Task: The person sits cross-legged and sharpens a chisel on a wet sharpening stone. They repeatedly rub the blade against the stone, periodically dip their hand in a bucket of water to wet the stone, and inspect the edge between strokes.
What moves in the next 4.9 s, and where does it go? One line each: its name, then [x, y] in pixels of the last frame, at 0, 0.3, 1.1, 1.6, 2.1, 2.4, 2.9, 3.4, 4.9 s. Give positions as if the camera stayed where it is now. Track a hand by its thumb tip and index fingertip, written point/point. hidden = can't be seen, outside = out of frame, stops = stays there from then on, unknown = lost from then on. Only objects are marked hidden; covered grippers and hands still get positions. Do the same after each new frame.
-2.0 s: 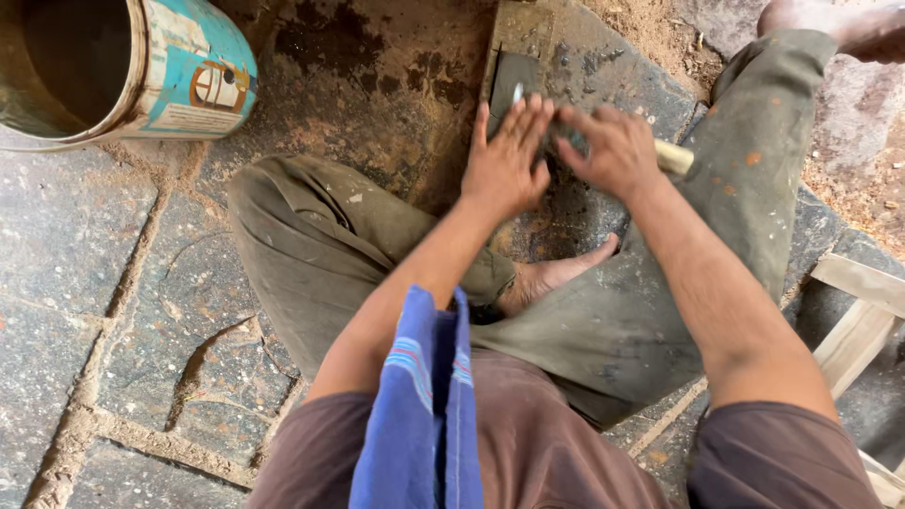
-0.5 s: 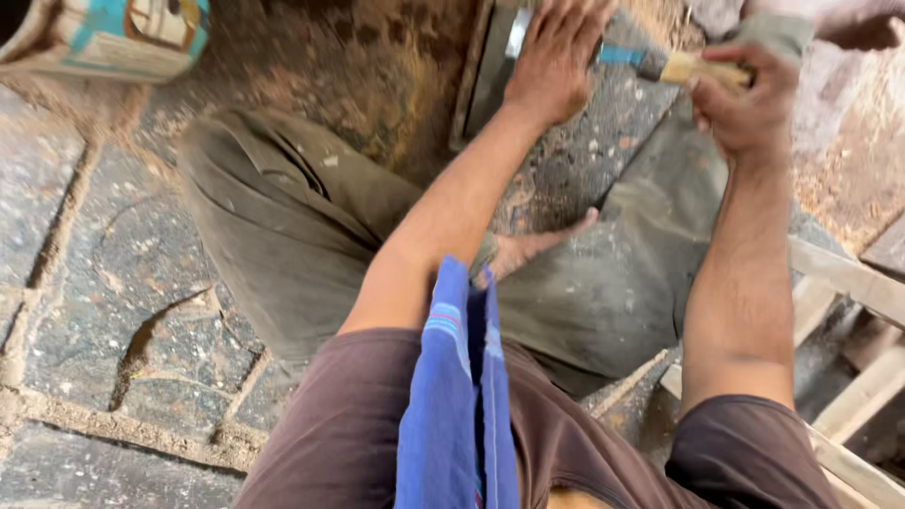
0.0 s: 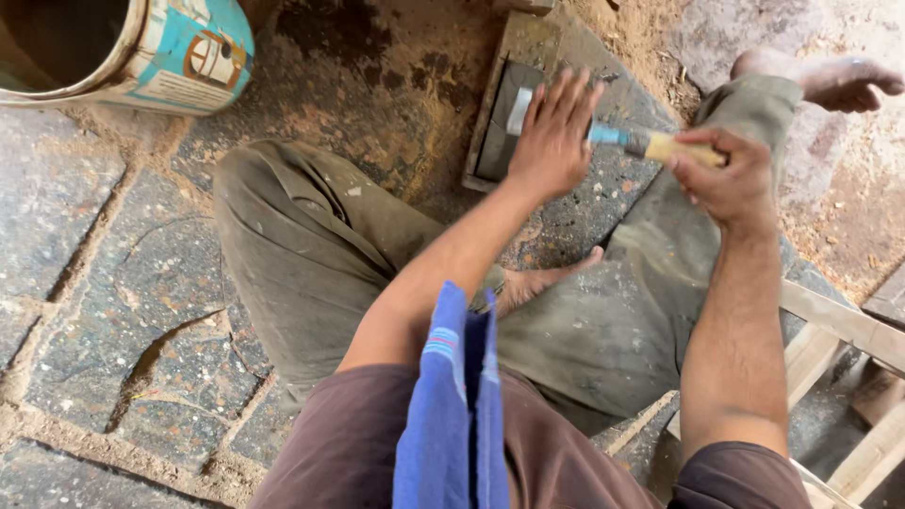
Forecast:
wide chisel with wooden handle: [611, 136] [620, 114] [631, 97] [608, 146] [608, 138] [610, 130] [604, 114] [609, 106] [617, 142]
dark rectangular sharpening stone: [505, 122] [505, 122] [505, 122] [505, 122] [505, 122] [505, 122] [535, 95] [548, 112] [539, 112]
wooden sharpening stone holder: [502, 102] [502, 102] [502, 102] [502, 102] [502, 102] [502, 102] [533, 80] [539, 95] [524, 98]
left hand: [578, 137]/[594, 77] [583, 125]/[605, 68] [601, 110]/[608, 42] [576, 144]/[589, 82] [581, 148]/[605, 89] [537, 165]/[506, 99] [540, 138]/[493, 78] [556, 131]/[513, 68] [588, 131]/[603, 68]
right hand: [674, 157]/[679, 143] [682, 141]/[686, 129] [703, 106]/[720, 92] [670, 157]/[685, 143] [664, 172]/[676, 157] [660, 166]/[678, 152] [649, 150]/[666, 132] [659, 136]/[677, 112] [678, 149]/[692, 131]

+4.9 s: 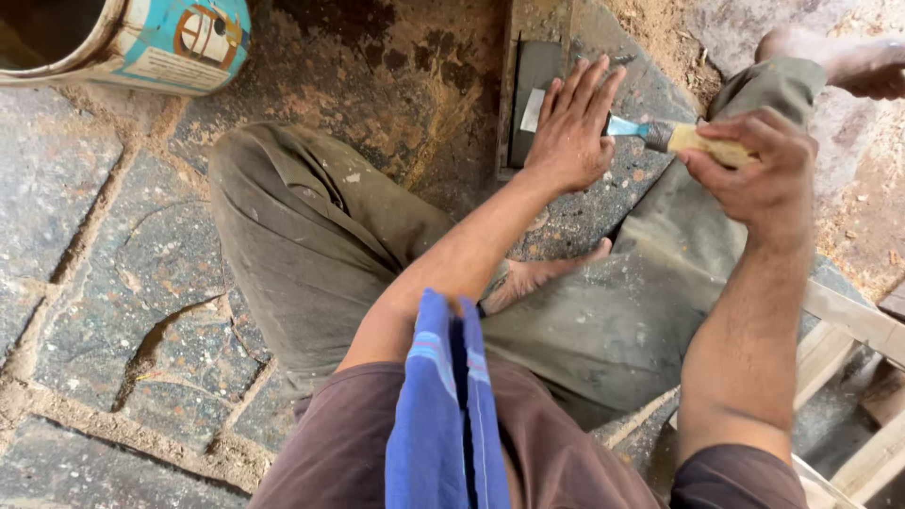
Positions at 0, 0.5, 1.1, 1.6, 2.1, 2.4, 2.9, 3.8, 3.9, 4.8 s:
wide chisel with wooden handle: [629, 129] [639, 102] [623, 130] [644, 108] [610, 109] [599, 123] [600, 97] [575, 55] [584, 80] [545, 206]
left hand: [599, 117]/[618, 50] [607, 118]/[626, 52] [594, 118]/[624, 50] [606, 124]/[632, 73] [567, 138]/[560, 79] [572, 151]/[565, 87] [573, 131]/[561, 66] [542, 81]/[543, 14] [528, 88]/[543, 33] [529, 125]/[521, 124]
right hand: [694, 137]/[709, 118] [708, 131]/[719, 116] [691, 149]/[706, 131] [685, 139]/[688, 106] [635, 117]/[618, 97] [592, 135]/[578, 105] [594, 117]/[578, 90] [568, 76]/[571, 35] [576, 100]/[580, 61] [548, 214]/[543, 217]

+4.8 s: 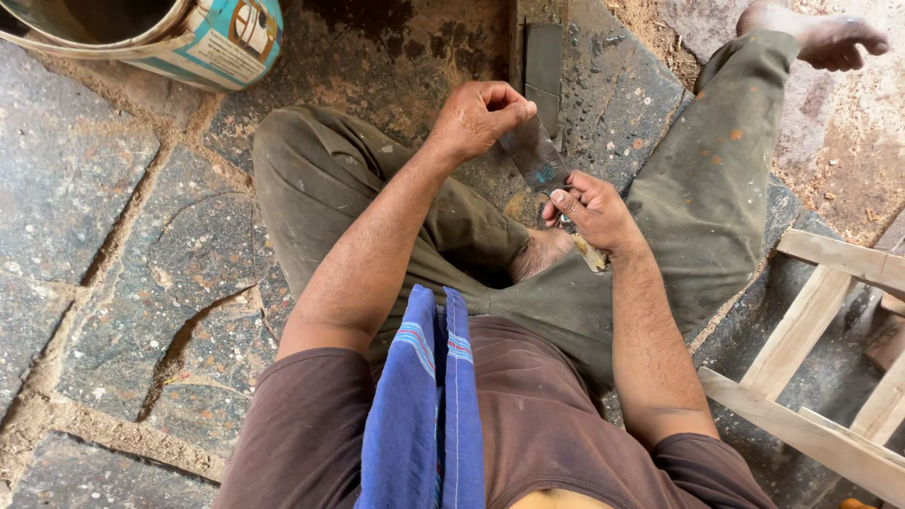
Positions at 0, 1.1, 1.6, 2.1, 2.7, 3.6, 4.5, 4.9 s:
wide chisel with wooden handle: [552, 184] [567, 175] [556, 177] [544, 179] [546, 176] [655, 138] [650, 135] [641, 134]
dark rectangular sharpening stone: [543, 73] [543, 73] [543, 73] [543, 73] [543, 73] [524, 52] [518, 41] [527, 72]
left hand: [532, 108]/[523, 111] [522, 120]/[522, 106] [524, 122]/[526, 104] [511, 119]/[509, 114] [509, 112]/[507, 108] [531, 79]/[494, 31] [517, 43]/[469, 35] [509, 94]/[474, 60]
right hand: [554, 192]/[549, 197] [566, 185]/[556, 181] [554, 190]/[548, 189] [541, 192]/[542, 195] [541, 190]/[541, 185] [649, 147]/[643, 145] [645, 145]/[639, 142] [637, 144]/[631, 139]

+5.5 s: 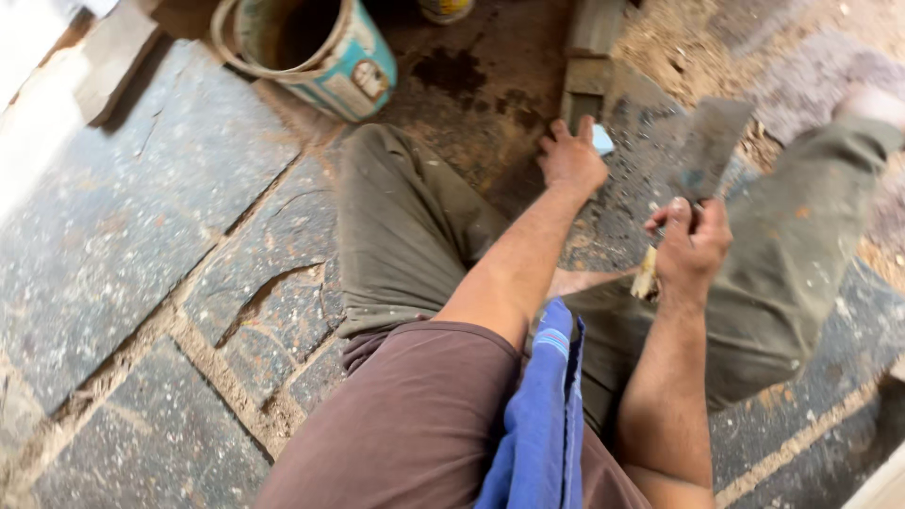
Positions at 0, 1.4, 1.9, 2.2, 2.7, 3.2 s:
wide chisel with wooden handle: [687, 191] [674, 218] [679, 217] [647, 223] [684, 213] [669, 221]
wooden sharpening stone holder: [584, 110] [593, 131] [545, 108] [484, 81] [491, 97] [491, 97]
long grey block: [595, 25] [595, 25] [595, 25] [595, 25] outside [617, 47]
left hand: [597, 162]/[584, 114] [614, 141]/[570, 101] [569, 148]/[542, 89] [572, 78]/[544, 2] [639, 56]/[599, 0] outside
right hand: [679, 198]/[678, 199] [667, 208]/[666, 214] [667, 211]/[669, 214] [634, 214]/[637, 218] [665, 205]/[671, 208] [650, 218]/[655, 219]

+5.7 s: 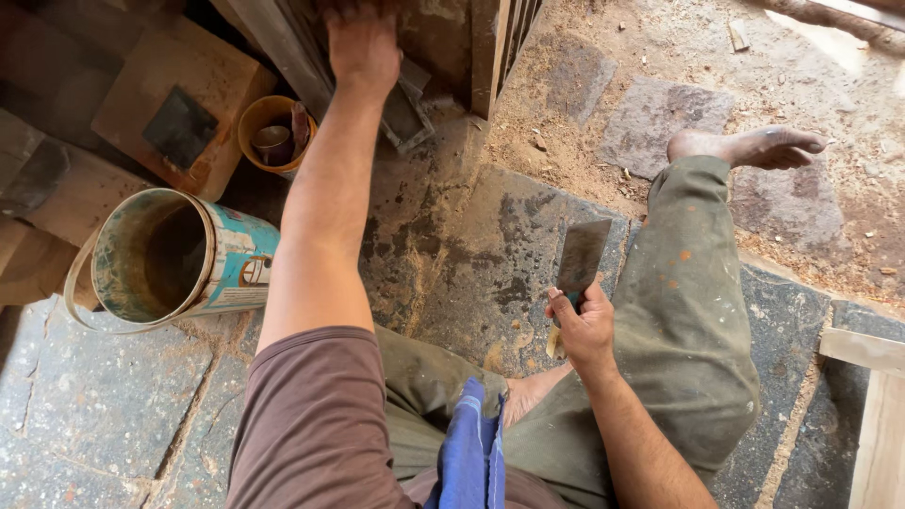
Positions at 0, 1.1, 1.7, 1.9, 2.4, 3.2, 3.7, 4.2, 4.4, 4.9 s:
wide chisel with wooden handle: [573, 287] [442, 257] [215, 350] [225, 345] [212, 369] [390, 295] [708, 295] [815, 333] [773, 289] [783, 331]
flat black stone slab: [180, 127] [180, 127] [228, 118] [239, 121] [218, 223] hidden hidden hidden hidden hidden
left hand: [389, 53]/outside [419, 240]/[456, 232] [199, 357]/[211, 324] [215, 347]/[228, 317] [203, 378]/[222, 334] [365, 281]/[397, 271] [345, 319]/[308, 285] [309, 367]/[271, 331] [307, 368]/[270, 338] [321, 393]/[280, 372]
right hand: [554, 293]/[558, 288] [453, 269]/[452, 264] [262, 122]/[261, 60] [268, 122]/[266, 72] [245, 202]/[248, 184] [411, 329]/[411, 310] [715, 321]/[702, 290] [819, 345]/[798, 315] [775, 293]/[769, 280] [778, 336]/[770, 340]

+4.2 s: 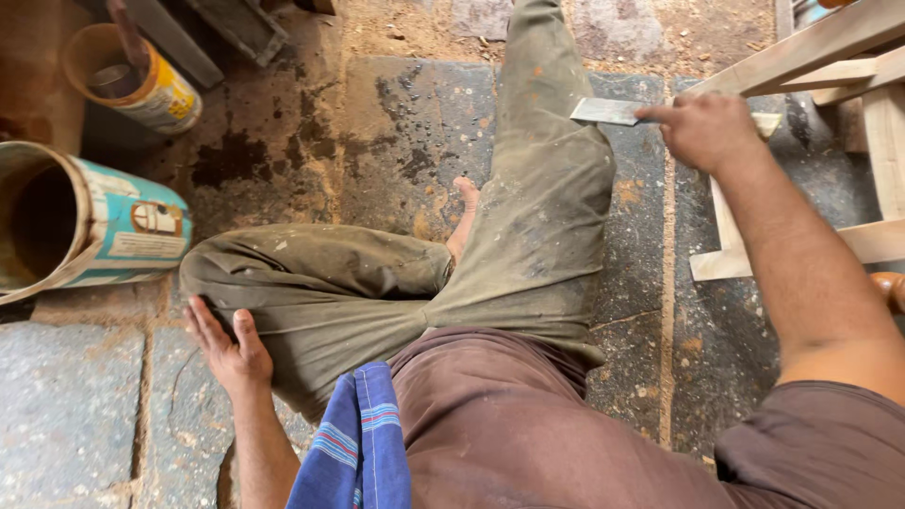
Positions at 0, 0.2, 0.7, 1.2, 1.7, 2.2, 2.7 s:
wide chisel with wooden handle: [658, 116] [616, 92] [638, 129] [534, 133] [101, 327] [108, 446] [40, 458]
left hand: [243, 309]/[191, 293] [244, 316]/[195, 307] [267, 333]/[218, 333] [292, 243]/[259, 210] [194, 418]/[177, 419] [197, 434]/[178, 466] [193, 430]/[167, 464]
right hand: [662, 123]/[642, 109] [617, 92]/[613, 88] [636, 134]/[633, 141] [515, 161]/[521, 149] [125, 331]/[115, 317] [114, 454]/[119, 436] [59, 468]/[60, 455]

